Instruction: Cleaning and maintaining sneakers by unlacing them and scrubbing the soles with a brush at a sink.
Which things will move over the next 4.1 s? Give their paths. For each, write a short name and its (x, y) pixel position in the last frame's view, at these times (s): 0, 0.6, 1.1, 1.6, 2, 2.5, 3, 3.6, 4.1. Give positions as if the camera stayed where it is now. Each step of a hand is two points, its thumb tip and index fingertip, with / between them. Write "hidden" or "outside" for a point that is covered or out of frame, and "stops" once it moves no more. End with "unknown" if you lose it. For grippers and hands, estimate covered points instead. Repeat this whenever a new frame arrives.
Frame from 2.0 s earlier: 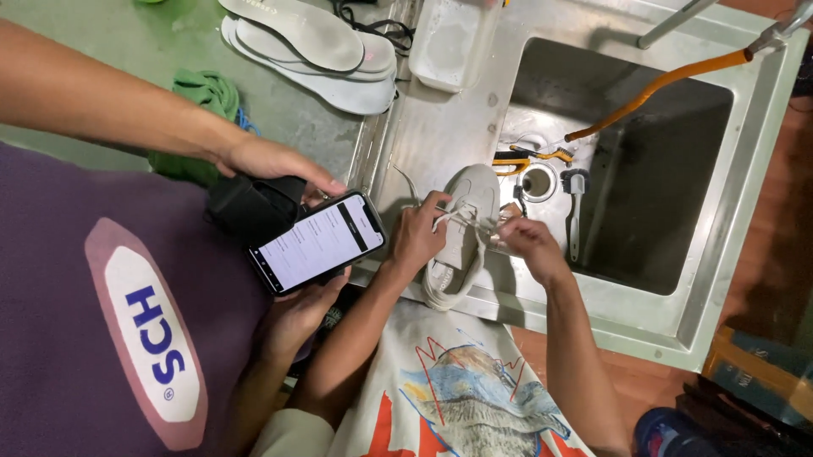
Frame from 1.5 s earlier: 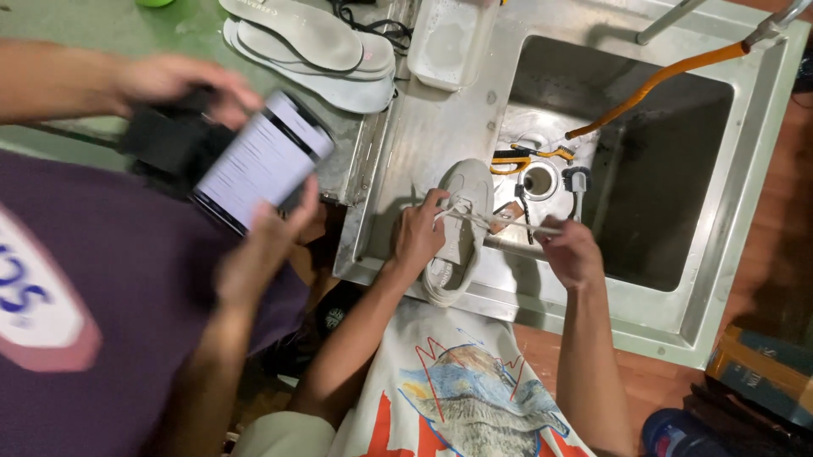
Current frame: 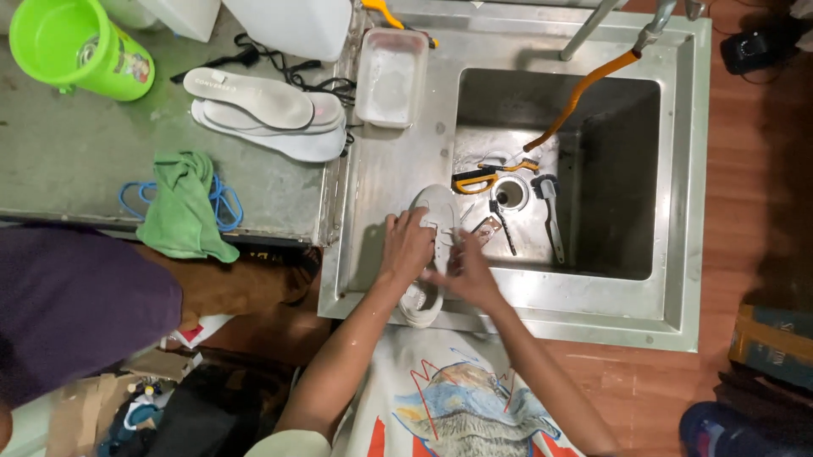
white sneaker: (429, 254) (434, 252) (435, 251) (429, 250) (430, 254) (442, 244) (440, 255) (464, 257) (464, 257)
white shoelace: (440, 237) (423, 227) (430, 230) (401, 228) (435, 233) (391, 223) (418, 232) (428, 225) (430, 227)
left hand: (428, 241)/(431, 240) (418, 238)/(418, 211) (424, 234)/(426, 235) (362, 219)/(345, 202) (431, 239)/(429, 239) (338, 218)/(335, 221) (406, 237)/(402, 221) (473, 250)/(470, 235) (462, 254)/(467, 230)
right hand: (424, 277)/(457, 232) (455, 257)/(490, 215) (462, 258)/(475, 227) (452, 260)/(451, 243) (450, 246)/(453, 240) (466, 244)/(469, 240) (458, 264)/(461, 234) (483, 267)/(485, 238) (483, 246)/(479, 237)

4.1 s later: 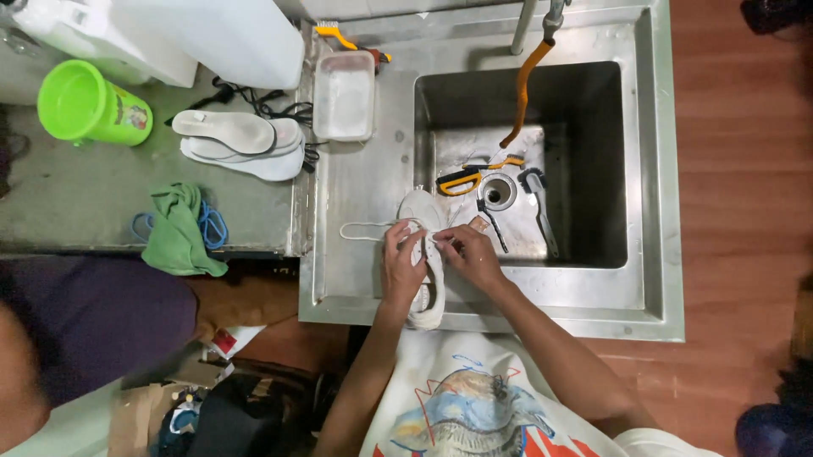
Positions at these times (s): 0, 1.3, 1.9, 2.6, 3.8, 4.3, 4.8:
white sneaker: (423, 258) (424, 260) (417, 262) (399, 273) (416, 269) (434, 272) (439, 272)
white shoelace: (387, 231) (384, 230) (389, 238) (390, 247) (403, 245) (434, 254) (445, 270)
left hand: (426, 255)/(424, 231) (434, 250)/(430, 243) (358, 225)/(351, 207) (380, 251)/(362, 229) (404, 245)/(400, 243) (423, 254)/(425, 250) (424, 255)/(424, 250)
right hand: (439, 245)/(435, 237) (431, 254)/(441, 235) (442, 265)/(444, 248) (430, 279)/(432, 249) (424, 277)/(423, 273) (448, 273)/(441, 265) (465, 301)/(454, 295)

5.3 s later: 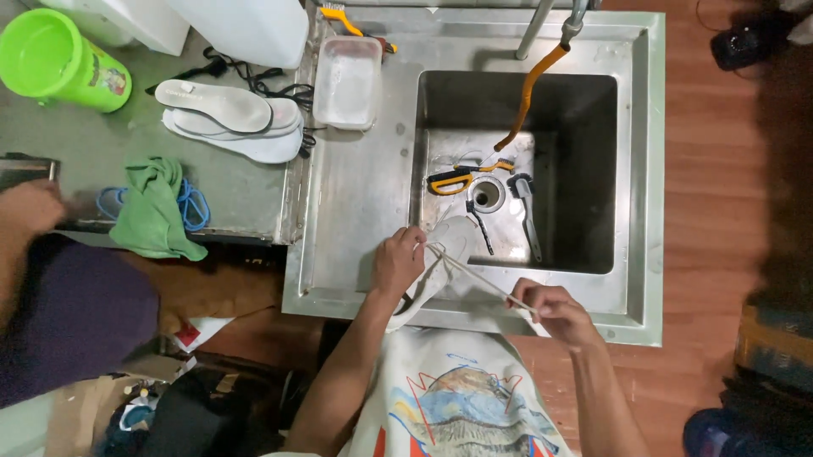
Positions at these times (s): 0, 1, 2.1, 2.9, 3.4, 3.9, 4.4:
white sneaker: (429, 269) (425, 265) (382, 254) (387, 257) (386, 249) (397, 267) (398, 268)
white shoelace: (473, 275) (490, 270) (401, 265) (415, 264) (431, 264) (429, 252) (407, 274)
left hand: (418, 247)/(421, 243) (419, 244)/(418, 231) (402, 283)/(391, 283) (396, 280)/(391, 262) (388, 263)/(383, 260) (407, 282)/(407, 277) (408, 282)/(402, 287)
right hand: (539, 311)/(533, 323) (592, 294)/(590, 309) (412, 275)/(405, 267) (416, 266)/(412, 261) (465, 279)/(459, 261) (444, 257)/(435, 242) (416, 284)/(419, 279)

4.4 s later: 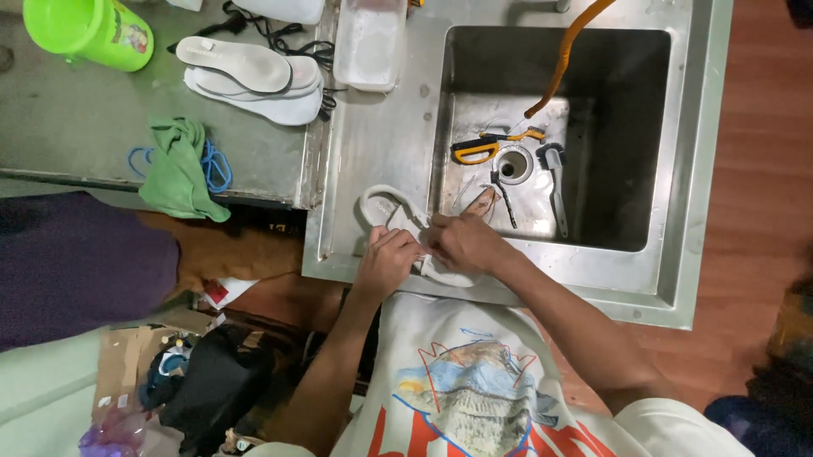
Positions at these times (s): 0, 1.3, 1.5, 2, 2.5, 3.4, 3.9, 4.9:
white sneaker: (415, 237) (418, 235) (421, 234) (418, 235) (421, 241) (436, 244) stops
white shoelace: (424, 244) (433, 238) (433, 238) (442, 236) (453, 218) (470, 213) (456, 219) (455, 224)
left hand: (425, 252)/(419, 256) (434, 247)/(429, 248) (433, 246)/(428, 248) (438, 243)/(435, 244) (434, 257)/(434, 257) (448, 245)/(450, 235) (442, 225)/(439, 218) (449, 226)/(440, 221)
right hand: (434, 254)/(437, 249) (443, 236)/(424, 235) (441, 243)/(442, 242) (450, 221)/(446, 220) (470, 172)/(473, 173) (490, 191)/(491, 179) (462, 238)/(461, 229) (467, 238)/(462, 225)

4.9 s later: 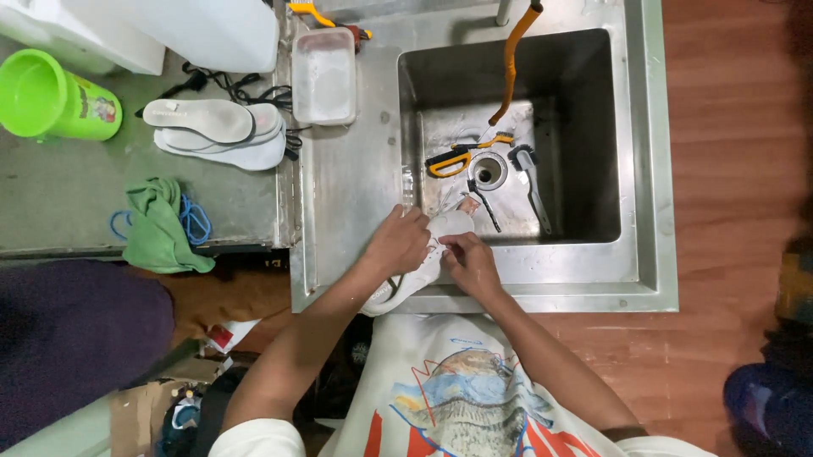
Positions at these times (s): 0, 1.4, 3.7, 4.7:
white sneaker: (417, 263) (436, 275) (364, 251) (364, 251)
white shoelace: (434, 241) (476, 246) (636, 269) (455, 236)
left hand: (428, 245)/(419, 241) (422, 301)/(430, 264) (585, 316)/(582, 211) (458, 244)/(451, 243)
right hand: (448, 253)/(442, 241) (464, 241)/(477, 250) (652, 302)/(648, 277) (419, 264)/(421, 212)

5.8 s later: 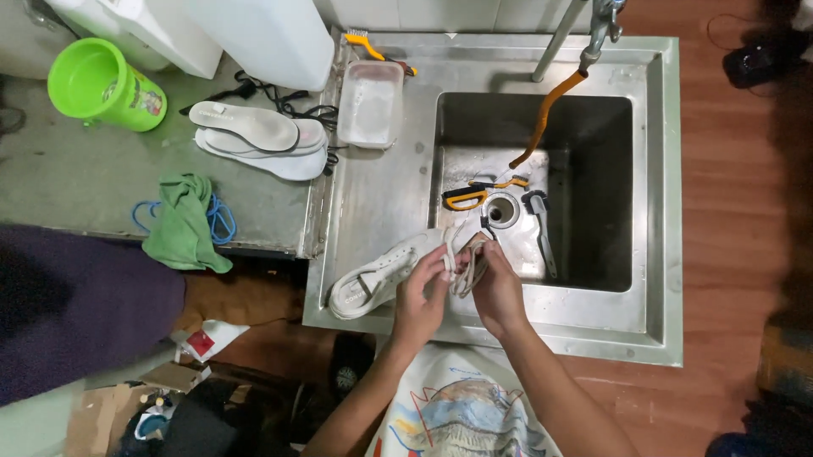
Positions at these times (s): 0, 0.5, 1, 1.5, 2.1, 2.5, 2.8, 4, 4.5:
white sneaker: (386, 273) (386, 273) (386, 273) (386, 273) (386, 273) (401, 270) (407, 263) (356, 252) hidden
white shoelace: (462, 260) (446, 272) (397, 257) outside (105, 77) (105, 77) (105, 77) hidden hidden
left hand: (443, 275)/(442, 246) (450, 302)/(436, 271) (386, 268)/(376, 256) outside (279, 231)/(275, 219) (364, 291)/(390, 257) (375, 260)/(382, 251) (331, 272)/(333, 279) unknown
right hand: (489, 245)/(477, 252) (454, 254)/(456, 253) (407, 252)/(389, 253) (371, 248)/(370, 237) (412, 267)/(419, 254) (448, 281)/(462, 247) (453, 256)/(457, 236) (517, 199)/(512, 197) (525, 193)/(521, 198)

